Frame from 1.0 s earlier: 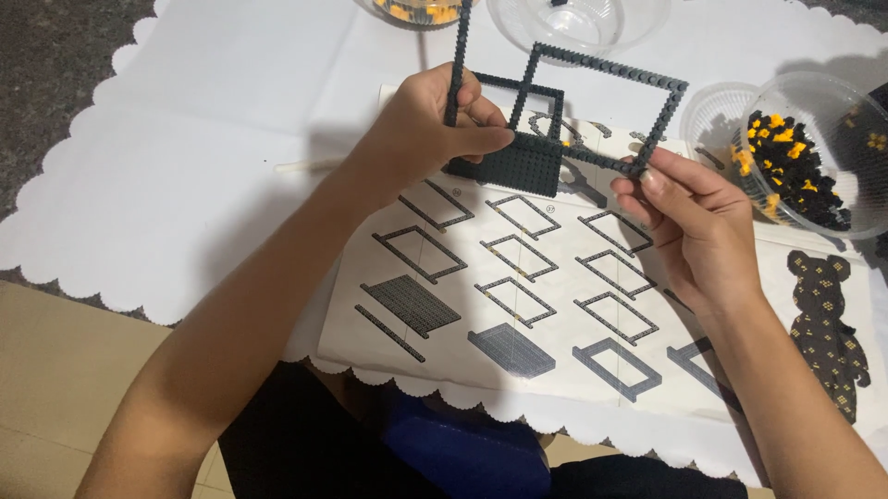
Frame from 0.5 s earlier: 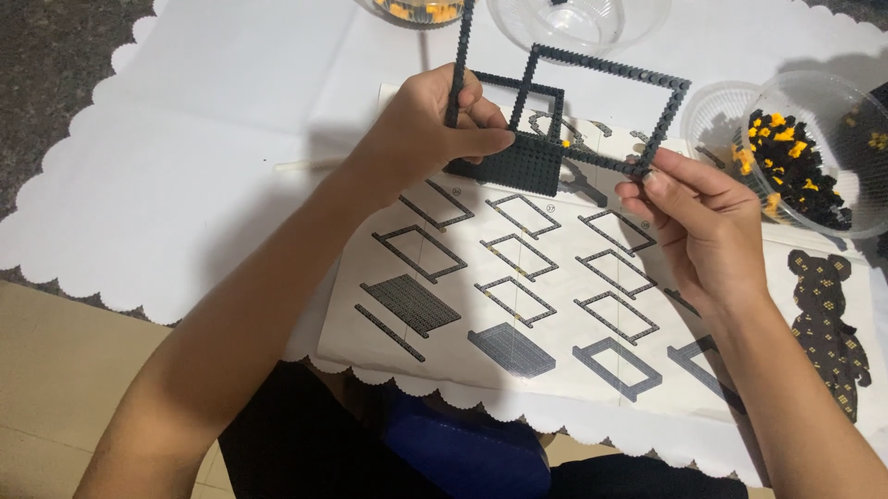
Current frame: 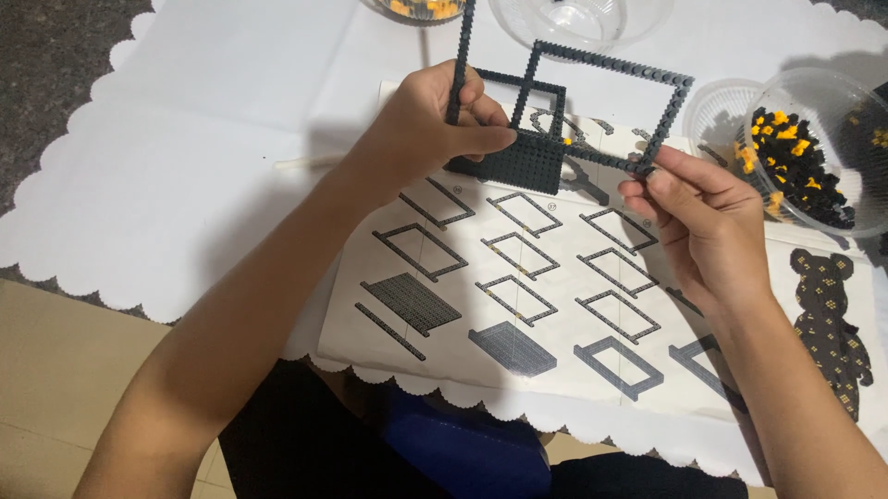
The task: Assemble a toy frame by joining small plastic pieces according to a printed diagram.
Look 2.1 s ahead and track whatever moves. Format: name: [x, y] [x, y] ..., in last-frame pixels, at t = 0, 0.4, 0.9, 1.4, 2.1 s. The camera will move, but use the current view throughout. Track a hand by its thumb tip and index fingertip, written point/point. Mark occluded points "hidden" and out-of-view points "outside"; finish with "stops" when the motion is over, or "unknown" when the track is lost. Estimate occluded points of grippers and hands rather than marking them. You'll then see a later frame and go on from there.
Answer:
left hand: [507, 138]/[461, 113] [508, 136]/[460, 111] [504, 134]/[460, 108] [511, 139]/[462, 113] [509, 158]/[468, 118]
right hand: [655, 183]/[660, 157] [656, 176]/[652, 149] [658, 172]/[652, 144] [646, 184]/[656, 140] [657, 172]/[665, 150]

